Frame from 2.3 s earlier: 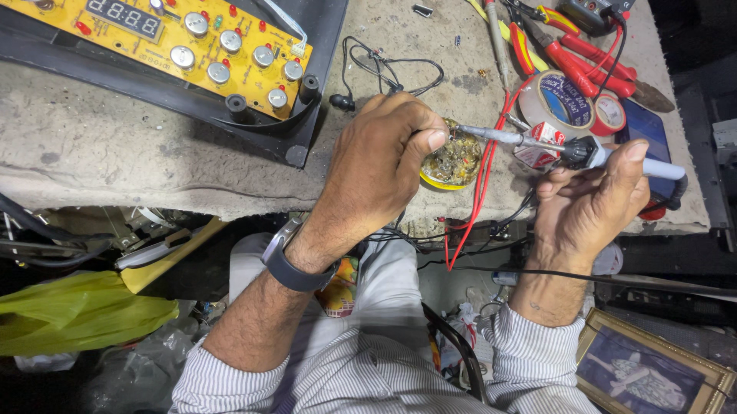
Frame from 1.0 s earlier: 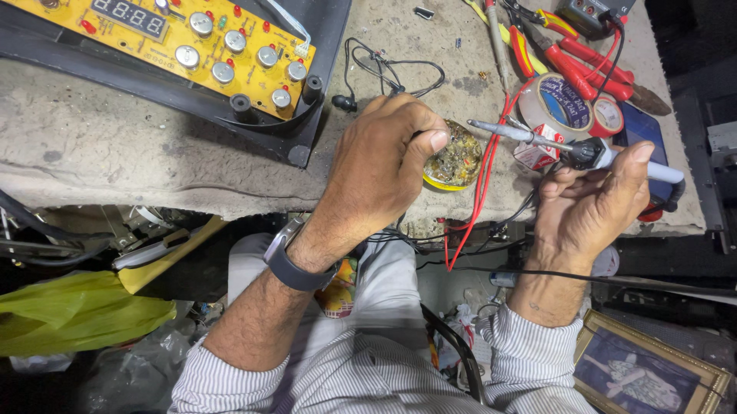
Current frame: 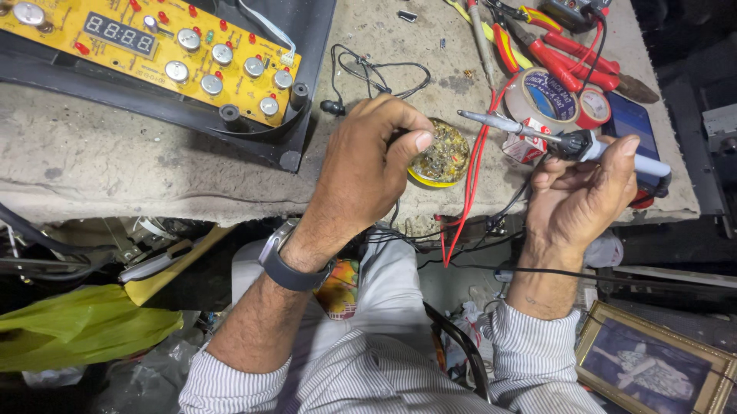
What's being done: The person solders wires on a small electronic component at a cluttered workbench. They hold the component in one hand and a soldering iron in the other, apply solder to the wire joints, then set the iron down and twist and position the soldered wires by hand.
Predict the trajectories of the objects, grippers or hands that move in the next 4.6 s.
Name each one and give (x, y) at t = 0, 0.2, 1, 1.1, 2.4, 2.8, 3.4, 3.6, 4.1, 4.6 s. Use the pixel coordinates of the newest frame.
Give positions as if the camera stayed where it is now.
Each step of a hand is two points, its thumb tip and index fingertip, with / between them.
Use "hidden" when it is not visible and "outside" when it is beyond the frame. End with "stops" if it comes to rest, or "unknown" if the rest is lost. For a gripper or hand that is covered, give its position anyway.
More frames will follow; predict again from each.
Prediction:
grey-blue soldering iron: (578, 145) (661, 147) (588, 111) (601, 104) (442, 6) outside (549, 7) outside outside (511, 51)
round yellow flux tin: (440, 155) (440, 155) (468, 151) (481, 139) (532, 87) stops
black wired earphones: (377, 80) (377, 80) (377, 80) (377, 80) (377, 80) (377, 80) (377, 80) (377, 80) (395, 70) (418, 89)
thin black wire: (395, 213) (467, 215) (413, 257) (407, 270) (382, 253) (367, 248) (370, 245) (379, 247) (367, 237) (396, 257)
left hand: (426, 136)/(419, 134) (499, 122)/(488, 118) (390, 184)/(384, 161) (385, 194)/(382, 169) (368, 193)/(364, 183) (357, 197)/(353, 186) (358, 192)/(355, 184) (363, 193)/(360, 183) (354, 189)/(352, 182) (386, 195)/(381, 183)
right hand: (640, 147)/(592, 145) (729, 156)/(674, 149) (475, 196)/(589, 122) (482, 176)/(609, 102) (391, 112)/(449, 1) (382, 98)/outside (458, 97)/outside (443, 95)/outside (419, 42)/outside (461, 167)/(524, 56)

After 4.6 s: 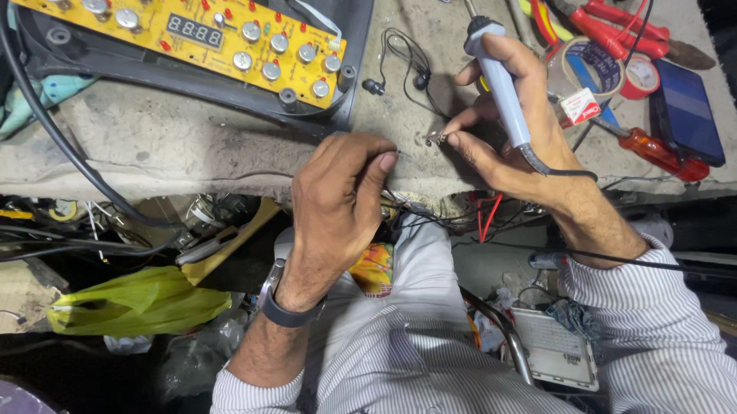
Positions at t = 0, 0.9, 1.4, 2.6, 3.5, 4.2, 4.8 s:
grey-blue soldering iron: (485, 44) (484, 51) (496, 71) (507, 100) (508, 98) (518, 94) (579, 97)
black wired earphones: (418, 76) (427, 77) (437, 89) (447, 103) stops
thin black wire: (397, 204) (431, 217) (445, 214) (465, 222) (476, 222) stops
left hand: (390, 158)/(386, 149) (436, 175)/(431, 165) (440, 195)/(443, 182) (461, 200)/(461, 188) (467, 192)/(466, 183) stops
right hand: (453, 138)/(492, 48) (450, 129)/(490, 56) (470, 155)/(499, 63) (487, 172)/(510, 98) (483, 171)/(510, 99) (491, 169)/(525, 99) (527, 149)/(594, 113)

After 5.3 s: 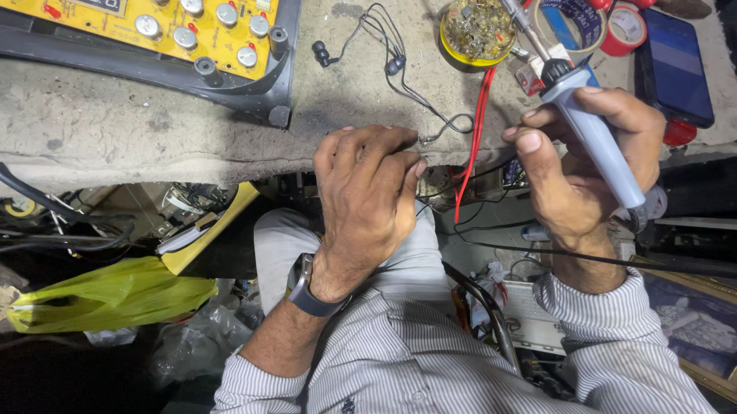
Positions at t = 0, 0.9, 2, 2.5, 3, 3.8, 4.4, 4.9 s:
grey-blue soldering iron: (564, 84) (557, 125) (591, 147) (587, 154) (584, 150) (579, 150) (612, 149) (611, 125)
thin black wire: (428, 200) (435, 199) (445, 196) (444, 193) (445, 192) (444, 192) (447, 194) (450, 197)
right hand: (527, 133)/(585, 107) (545, 157)/(584, 139) (632, 139)/(622, 162) (628, 144)/(624, 151) (622, 144)/(622, 146) (615, 147)/(608, 149) (657, 148)/(643, 146) (640, 170)/(650, 124)

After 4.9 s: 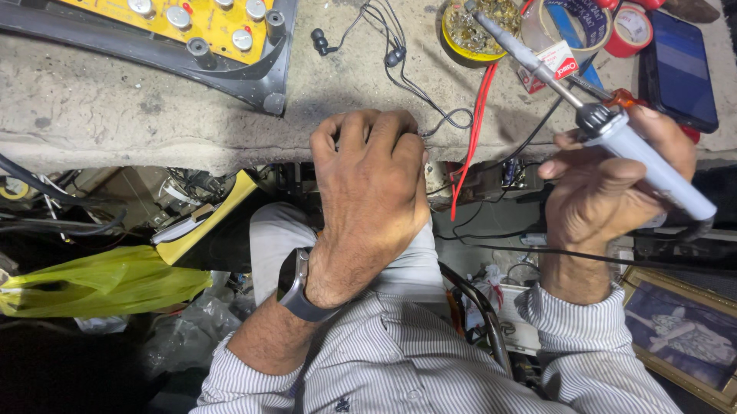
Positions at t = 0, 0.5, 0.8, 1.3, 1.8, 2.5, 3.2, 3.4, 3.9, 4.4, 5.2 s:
grey-blue soldering iron: (602, 124) (494, 72) (473, 69) (481, 59) (482, 57) (482, 55) (540, 72) (544, 78) (568, 111) (564, 109) (571, 137)
thin black wire: (438, 191) (434, 190) (430, 188) (424, 194) (426, 195) (425, 193) (425, 179) (425, 177) (430, 177) (432, 177) (437, 174)
left hand: (421, 162)/(416, 153) (419, 161)/(413, 149) (416, 160)/(412, 144) (415, 167)/(406, 149) (416, 161)/(408, 146) (418, 164)/(413, 153) (413, 151)/(409, 141) (414, 150)/(410, 140) (418, 147)/(411, 137) stops
right hand: (629, 169)/(642, 124) (459, 134)/(495, 84) (442, 140)/(473, 81) (441, 135)/(485, 73) (439, 133)/(484, 68) (439, 129)/(486, 66) (493, 137)/(556, 89) (505, 139)/(565, 97) (584, 150)/(604, 128) (593, 137)/(599, 122) (626, 120)/(604, 147)

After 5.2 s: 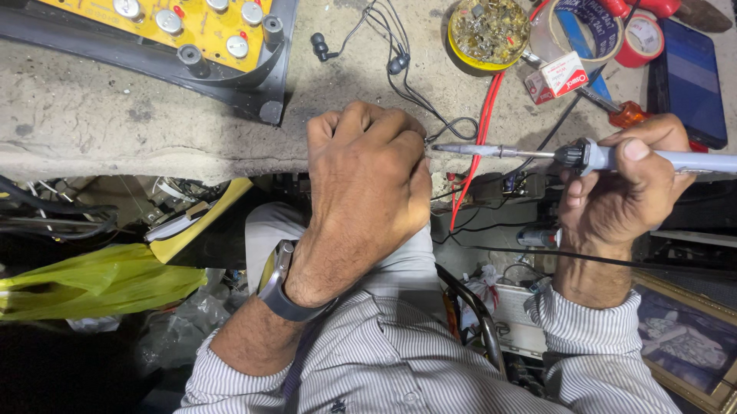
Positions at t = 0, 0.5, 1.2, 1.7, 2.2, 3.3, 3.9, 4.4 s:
grey-blue soldering iron: (582, 156) (575, 157) (579, 157) (581, 159) (575, 160) (591, 163) (603, 153) (595, 68)
right hand: (641, 142)/(616, 167) (634, 142)/(610, 158) (634, 142)/(613, 162) (642, 144)/(619, 169) (635, 145)/(611, 169) (647, 155)/(625, 169) (661, 149)/(631, 162) (584, 144)/(612, 97)

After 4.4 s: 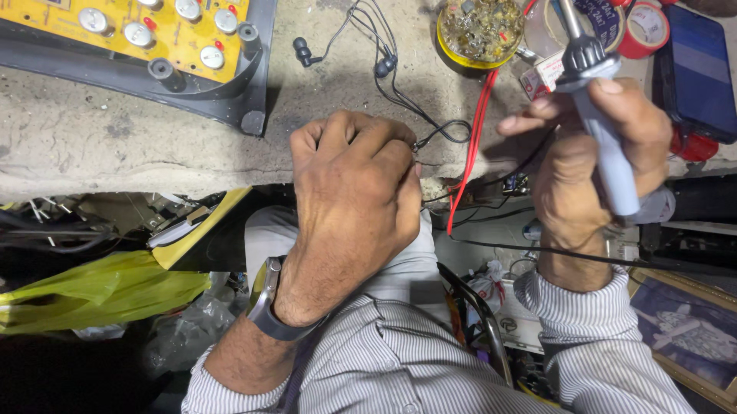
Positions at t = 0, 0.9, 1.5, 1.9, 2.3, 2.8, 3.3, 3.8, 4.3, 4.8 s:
grey-blue soldering iron: (587, 69) (461, 54) (464, 53) (462, 59) (464, 66) (469, 66) (477, 87) (475, 92) (472, 99) (472, 100)
black wired earphones: (385, 66) (379, 51) (377, 60) (377, 64) (380, 71) (377, 72) (375, 71) (381, 70) (386, 75) (393, 77)
thin black wire: (434, 199) (427, 176) (418, 198) (415, 209) (415, 220) (414, 216) (412, 214) (416, 214) (424, 222) (432, 225)
left hand: (415, 171)/(413, 158) (406, 166)/(404, 148) (405, 177)/(398, 166) (402, 186)/(396, 169) (408, 191)/(400, 171) (411, 201)/(382, 189) (396, 204)/(389, 187) (405, 199)/(397, 183) (412, 198)/(406, 176) (415, 194)/(408, 180)
right hand: (576, 149)/(607, 98) (436, 133)/(459, 63) (438, 140)/(466, 70) (439, 146)/(465, 77) (439, 150)/(469, 85) (439, 154)/(473, 88) (443, 160)/(474, 109) (446, 164)/(477, 112) (446, 163)/(473, 119) (446, 170)/(473, 117)

